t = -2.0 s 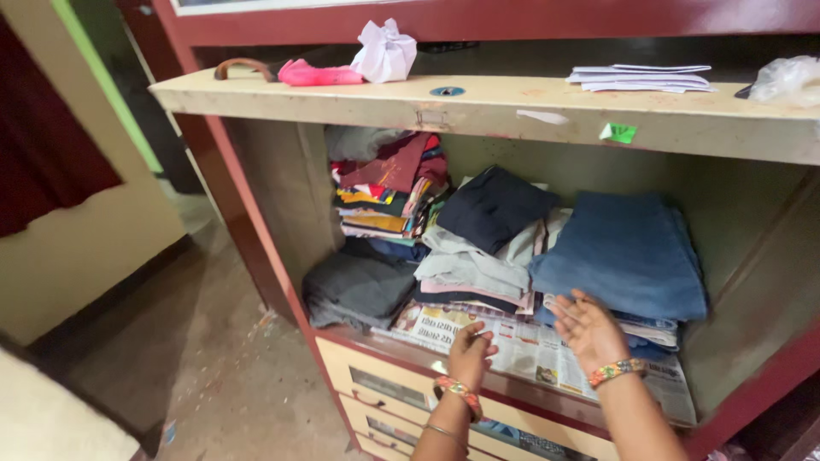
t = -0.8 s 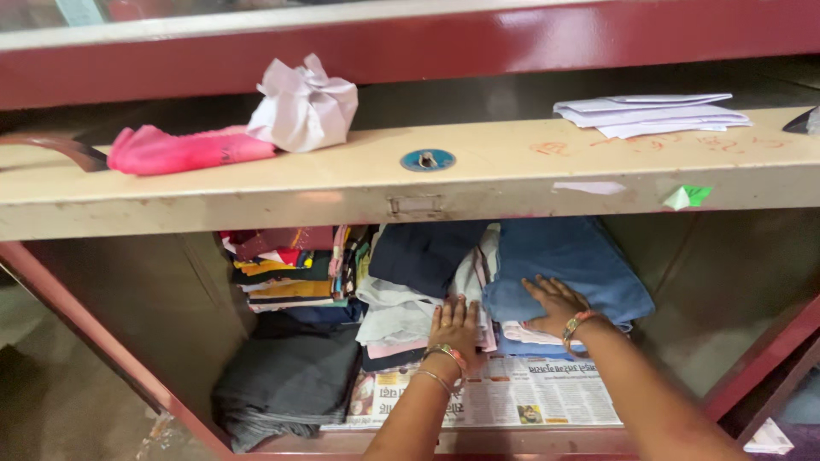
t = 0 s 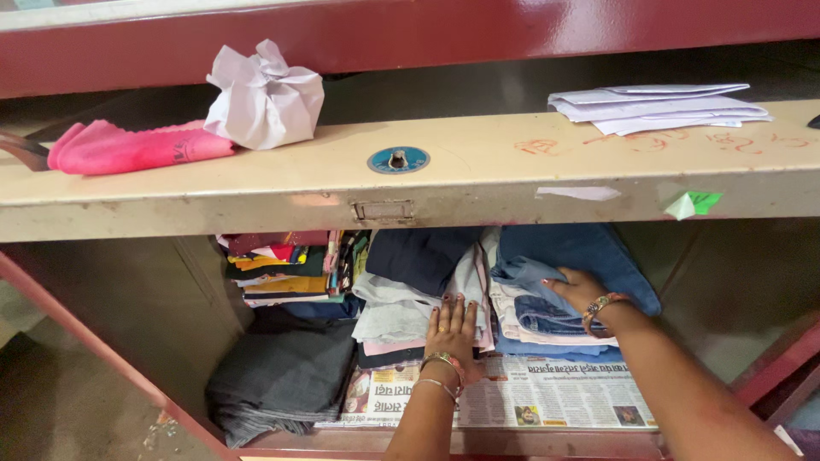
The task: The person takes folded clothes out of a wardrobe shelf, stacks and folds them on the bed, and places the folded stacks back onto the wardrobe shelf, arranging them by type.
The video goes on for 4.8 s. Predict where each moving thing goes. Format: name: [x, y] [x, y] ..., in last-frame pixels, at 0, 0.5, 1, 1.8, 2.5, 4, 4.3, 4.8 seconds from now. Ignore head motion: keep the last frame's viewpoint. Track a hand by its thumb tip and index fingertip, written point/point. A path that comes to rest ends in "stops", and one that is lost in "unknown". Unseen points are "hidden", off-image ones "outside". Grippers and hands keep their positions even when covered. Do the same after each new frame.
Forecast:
folded blue jeans: [570, 266] [570, 271] [574, 265] [561, 293] [566, 312] [545, 358] stops
left hand: [478, 379]/[470, 301] [484, 368]/[470, 298] [487, 373]/[471, 299] [487, 365]/[471, 297] [493, 320]/[492, 329] [526, 407]/[519, 340] [549, 416]/[535, 347] [546, 412]/[528, 350]
right hand: [544, 281]/[549, 276] [551, 277]/[550, 279] [542, 291]/[548, 285] [540, 362]/[543, 335] [550, 402]/[543, 359] [543, 387]/[559, 337] [563, 392]/[567, 347] [570, 370]/[614, 339]

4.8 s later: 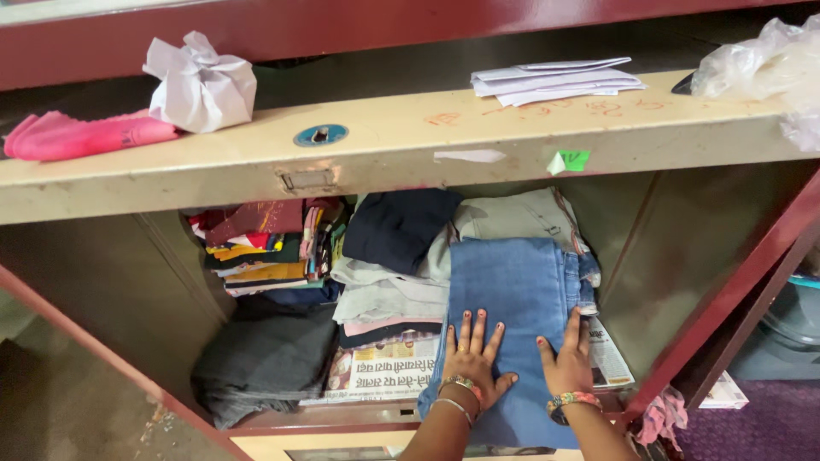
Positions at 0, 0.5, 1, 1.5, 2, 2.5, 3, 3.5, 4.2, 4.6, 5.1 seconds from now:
folded blue jeans: [512, 333] [514, 336] [510, 341] [498, 347] [516, 388] outside outside outside outside outside hidden
left hand: [516, 378]/[499, 322] [515, 376]/[497, 321] [493, 394]/[475, 326] [457, 389]/[428, 343] [449, 364]/[476, 359] outside outside outside outside outside unknown
right hand: [539, 339]/[580, 307] [537, 338]/[589, 305] [542, 345]/[563, 338] [531, 352]/[558, 344] [546, 438]/[559, 391] outside outside outside outside unknown

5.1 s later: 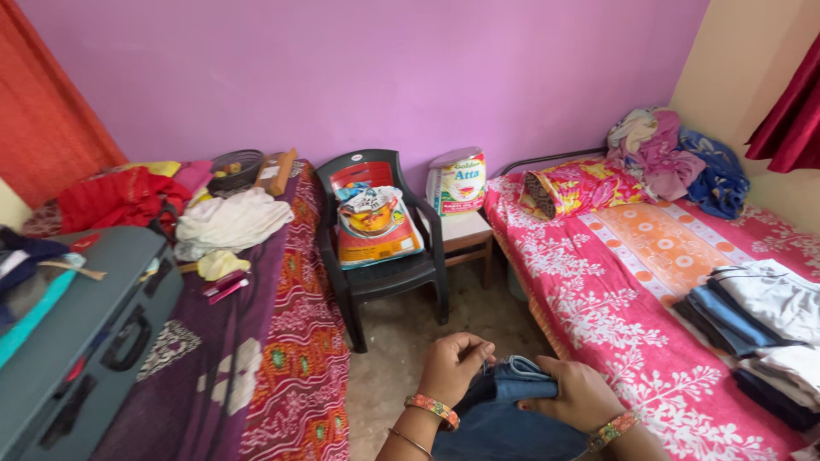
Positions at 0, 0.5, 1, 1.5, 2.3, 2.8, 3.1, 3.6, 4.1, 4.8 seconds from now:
folded blue jeans: [506, 420] [569, 389] [553, 320] [538, 278] [619, 255] [648, 255] [647, 238] [660, 236] [728, 276] [817, 280]
left hand: [491, 345]/[491, 350] [568, 323]/[557, 330] [549, 280]/[550, 265] [533, 255]/[529, 220] [624, 245]/[624, 236] [653, 244]/[663, 233] [650, 223]/[664, 214] [651, 200]/[661, 194] [674, 220]/[683, 218] [714, 243]/[720, 242]
right hand: [522, 408]/[533, 378] [571, 380]/[584, 351] [554, 310]/[570, 296] [550, 270]/[572, 266] [628, 253]/[642, 241] [656, 266]/[665, 257] [658, 239]/[665, 235] [681, 248]/[689, 256] [762, 276]/[768, 291] outside

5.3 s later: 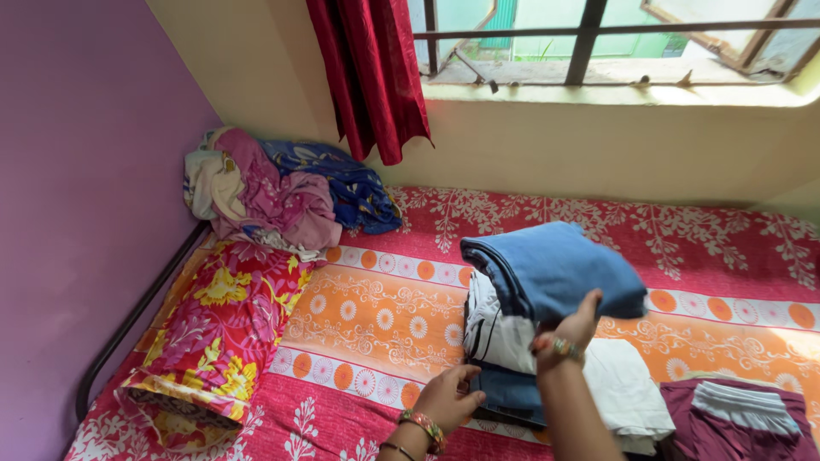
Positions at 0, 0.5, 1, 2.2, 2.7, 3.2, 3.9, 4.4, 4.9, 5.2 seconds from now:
folded blue jeans: [553, 271] [526, 327] [545, 257] [530, 329] [524, 335] stops
left hand: [483, 397]/[475, 372] [453, 429]/[445, 406] [467, 402]/[461, 381] [497, 430]/[485, 400] [504, 443]/[489, 411] [535, 424]/[523, 388] [516, 433]/[512, 404] outside outside outside
right hand: [597, 294]/[566, 296] [547, 374]/[533, 375] [561, 257]/[549, 252] [535, 418]/[516, 388] [532, 425]/[523, 410] [562, 399]/[560, 384] [520, 436]/[526, 416] outside outside unknown

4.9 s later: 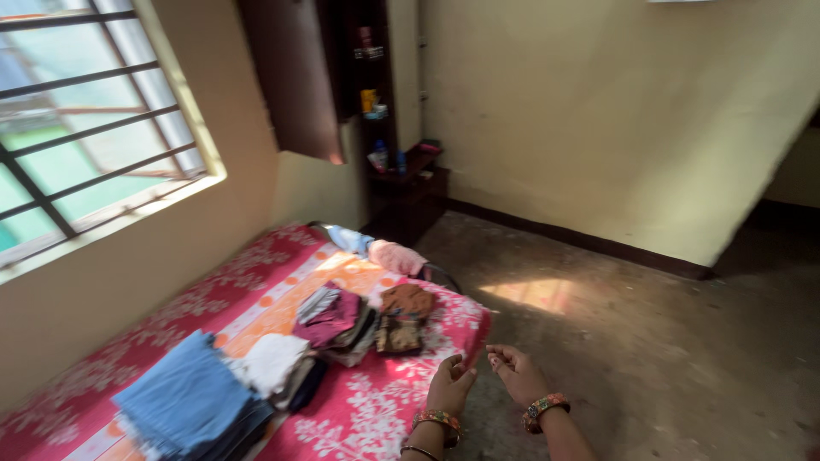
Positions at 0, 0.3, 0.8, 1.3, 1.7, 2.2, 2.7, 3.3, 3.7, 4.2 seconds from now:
left hand: [474, 370]/[459, 355] [544, 367]/[527, 351] [607, 343]/[595, 332] [601, 305]/[601, 304] [680, 328]/[681, 326] [786, 323]/[779, 320] outside outside outside outside
right hand: [492, 360]/[489, 349] [579, 361]/[574, 350] [656, 359]/[653, 350] [676, 352]/[680, 342] [771, 386]/[780, 380] outside outside outside outside outside

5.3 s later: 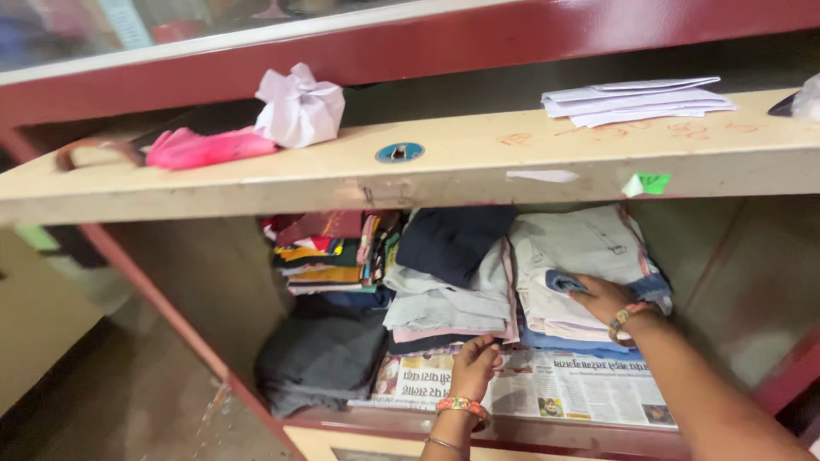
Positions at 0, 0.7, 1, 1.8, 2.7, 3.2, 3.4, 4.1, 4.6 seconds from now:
folded pale grey jeans with blue denim edge: [579, 254] [580, 258] [582, 256] [578, 256] [582, 264] [578, 267] [576, 273] [582, 288] [569, 331]
left hand: [494, 349]/[492, 340] [572, 379]/[554, 328] [574, 378]/[555, 319] [567, 344]/[558, 304] [563, 349]/[562, 312] [561, 344]/[562, 309] [562, 350]/[563, 311] [561, 358]/[548, 323] [511, 361]/[520, 352]
right hand: [568, 296]/[569, 277] [567, 327]/[559, 277] [567, 310]/[565, 276] [565, 302]/[567, 274] [587, 317]/[560, 277] [583, 293]/[582, 262] [598, 279]/[599, 254] [595, 370]/[589, 331] [541, 400]/[543, 377]

